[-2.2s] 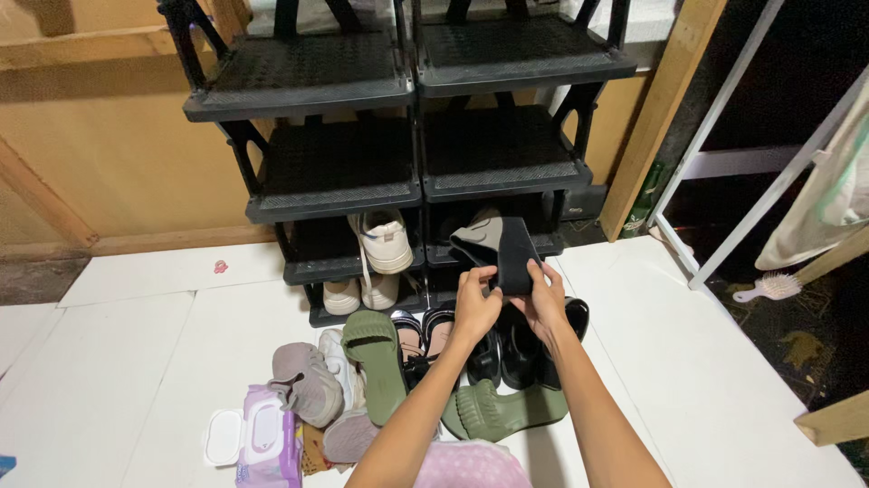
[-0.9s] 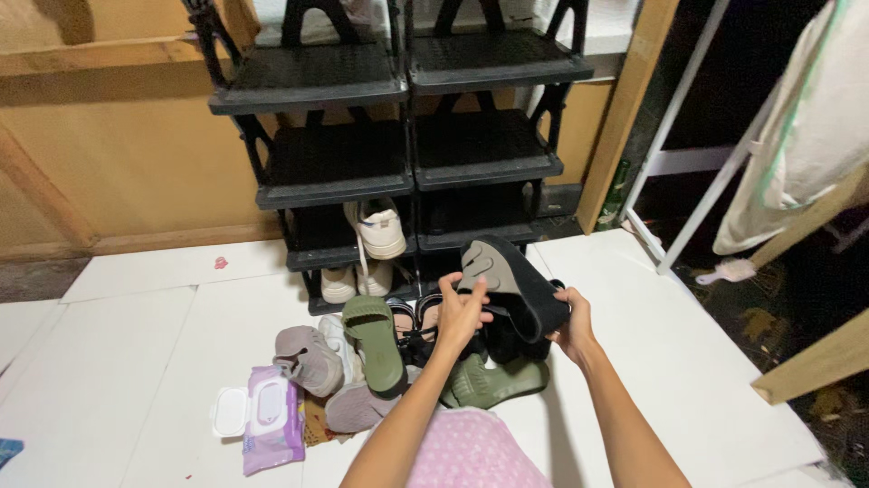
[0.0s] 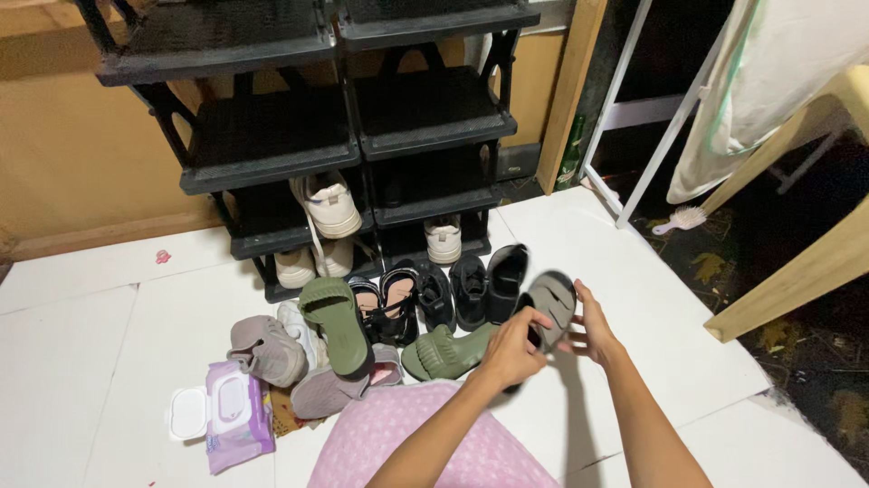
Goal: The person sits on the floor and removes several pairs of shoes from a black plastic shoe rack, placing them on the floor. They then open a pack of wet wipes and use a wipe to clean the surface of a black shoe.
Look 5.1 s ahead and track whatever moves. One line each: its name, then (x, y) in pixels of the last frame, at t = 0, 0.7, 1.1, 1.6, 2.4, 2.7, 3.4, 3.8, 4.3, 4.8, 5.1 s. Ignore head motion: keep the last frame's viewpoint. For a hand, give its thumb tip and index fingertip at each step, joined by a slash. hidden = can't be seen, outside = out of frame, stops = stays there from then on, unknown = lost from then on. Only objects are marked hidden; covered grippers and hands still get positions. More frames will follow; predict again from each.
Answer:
gray and black slide sandal: (540, 319) (533, 341) (528, 362) (522, 352) stops
white sneaker with blue stripe: (327, 205) (327, 205) (327, 205) (327, 205) (327, 205) (327, 205) (330, 205) (332, 210) (329, 213) (325, 219) (329, 225)
left hand: (541, 360)/(544, 326) (527, 382)/(541, 365) (510, 358)/(518, 344) (432, 287)/(435, 277) (345, 253)/(343, 240) (339, 240)/(322, 220) (348, 230)/(317, 188) (339, 215)/(324, 188) (341, 227)/(329, 210) (343, 243)/(331, 228) (347, 255)/(335, 240)
right hand: (577, 282)/(575, 293) (547, 336)/(556, 325) (559, 330)/(570, 317) (523, 269)/(523, 258) (397, 234)/(395, 224) (364, 233)/(363, 218) (362, 234)/(363, 218) (364, 236)/(364, 221) (360, 220)/(361, 222) (353, 222)/(363, 227) (356, 227)/(367, 235)

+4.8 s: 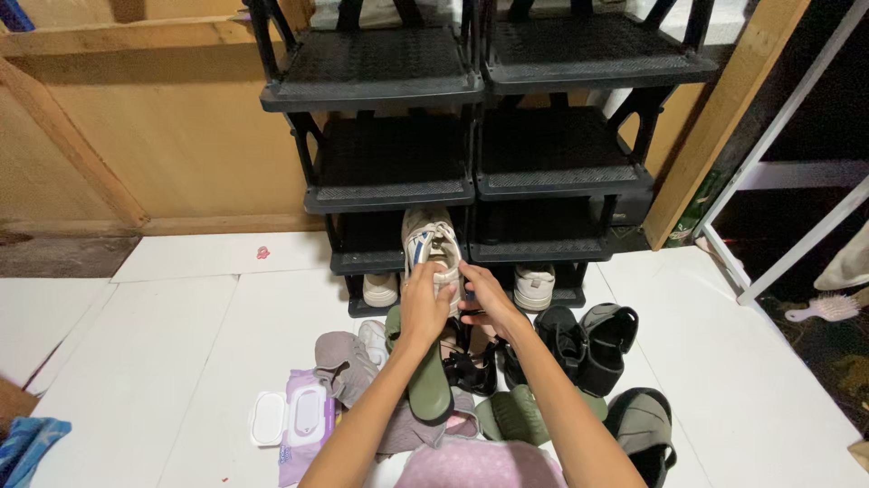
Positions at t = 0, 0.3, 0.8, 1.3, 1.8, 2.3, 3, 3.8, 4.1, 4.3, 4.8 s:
white sneaker with blue stripe: (432, 255) (434, 261) (439, 272) (448, 283) (481, 297) (575, 294) (683, 331) (659, 347) stops
left hand: (452, 286)/(443, 269) (455, 300)/(446, 282) (463, 317)/(453, 300) (472, 334)/(462, 315) (493, 314)/(450, 301) (590, 329)/(551, 303) (680, 367)/(662, 333) (654, 368)/(646, 339) (640, 366)/(626, 338) (623, 358)/(607, 334) (584, 336)/(571, 316)
right hand: (463, 265)/(467, 268) (466, 271)/(470, 276) (461, 282)/(465, 304) (474, 297)/(470, 323) (518, 310)/(508, 329) (617, 321)/(591, 337) (724, 364)/(713, 360) (693, 353)/(675, 368) (702, 357)/(671, 376) (711, 353)/(691, 369) (673, 330)/(689, 323)

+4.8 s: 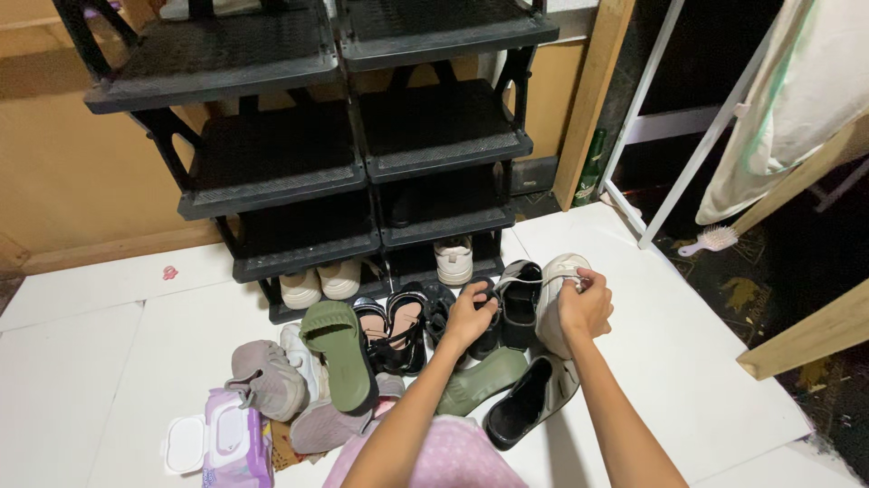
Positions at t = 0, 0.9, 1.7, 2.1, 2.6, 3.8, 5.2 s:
glossy black loafer: hidden hidden hidden hidden (402, 213) (422, 264) (425, 325)
left hand: (493, 302)/(482, 285) (442, 269)/(433, 253) (411, 245)/(399, 209) (402, 245)/(399, 199) (403, 244)/(407, 217) (426, 304)/(431, 285) (419, 378)/(418, 365)
right hand: (568, 282)/(581, 273) (503, 270)/(504, 262) (434, 249)/(434, 234) (436, 254)/(436, 238) (435, 257)/(436, 243) (437, 269)/(443, 269) (446, 352)/(446, 322)

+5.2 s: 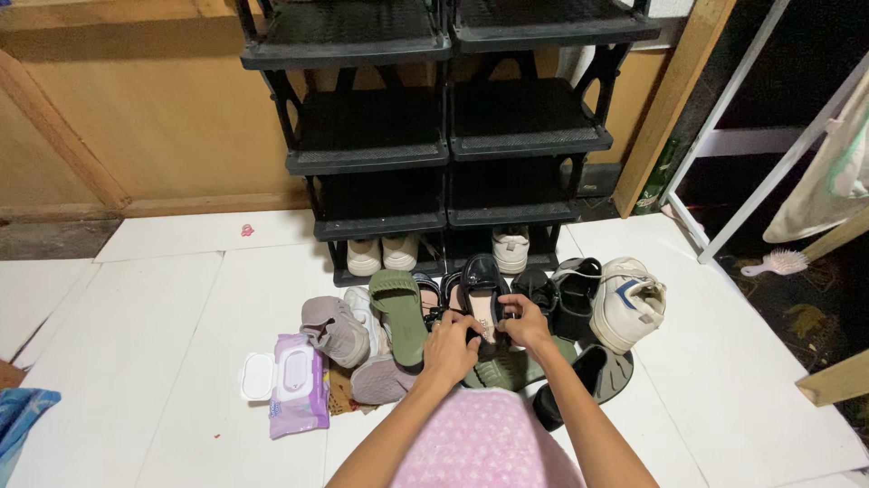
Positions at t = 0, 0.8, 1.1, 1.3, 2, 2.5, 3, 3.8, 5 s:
left hand: (477, 343)/(477, 332) (480, 338)/(478, 333) (485, 308)/(483, 299) (493, 292)/(490, 281) (501, 278)/(497, 255) (502, 281)/(495, 259) (497, 285)/(486, 267) (495, 289)/(485, 273) (512, 288)/(493, 259)
right hand: (500, 327)/(502, 300) (513, 319)/(511, 309) (520, 304)/(517, 295) (520, 296)/(517, 288) (514, 271)/(517, 255) (502, 263)/(510, 240) (503, 267)/(511, 235) (503, 240)/(503, 235) (516, 256)/(529, 234)

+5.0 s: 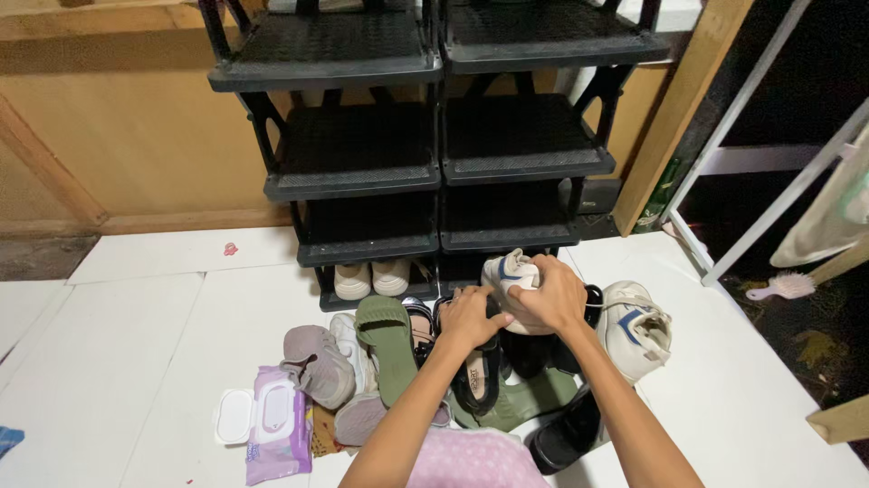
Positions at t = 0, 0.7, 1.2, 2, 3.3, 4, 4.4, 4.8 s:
white sneaker with blue stripe: (519, 289) (545, 313) (554, 338) (656, 343) (660, 430) (660, 415) stops
left hand: (510, 322)/(490, 289) (533, 319)/(515, 293) (551, 329)/(525, 324) (642, 375)/(620, 323) (647, 434)/(625, 391) (615, 392)/(599, 358) (556, 334)/(546, 313) (495, 314)/(488, 292)
right hand: (514, 291)/(528, 266) (546, 329)/(559, 304) (558, 366)/(566, 343) (673, 335)/(695, 306) (682, 417)/(696, 394) (665, 369)/(676, 339) (598, 328)/(611, 299) (543, 307)/(551, 281)

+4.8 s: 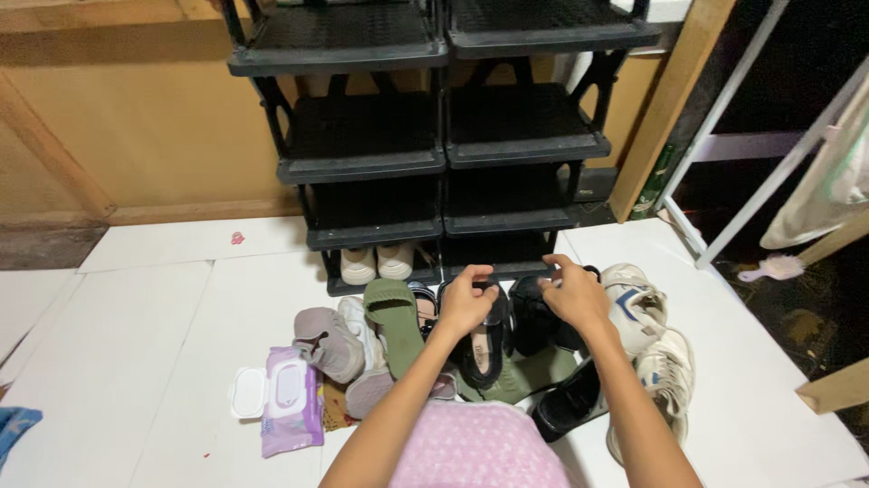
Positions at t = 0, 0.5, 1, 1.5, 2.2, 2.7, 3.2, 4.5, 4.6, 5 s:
cream sneaker with beige stripes: (395, 260) (395, 260) (395, 260) (395, 260) (386, 264) (395, 264) (397, 269) (402, 293) (400, 290) (399, 281)
left hand: (495, 290)/(487, 270) (430, 279)/(425, 264) (389, 280)/(386, 269) (399, 293)/(384, 282) (402, 302)/(384, 293) (403, 305)/(388, 299) (405, 305)/(388, 297) (408, 288)/(360, 288) (403, 299)/(360, 287) (408, 310)/(369, 282)
right hand: (541, 282)/(548, 258) (453, 270)/(450, 263) (405, 273)/(403, 263) (394, 268)/(398, 254) (387, 273)/(392, 249) (406, 263)/(416, 251) (406, 258)/(414, 255) (423, 320)/(423, 301) (426, 328)/(423, 306) (430, 340)/(413, 322)

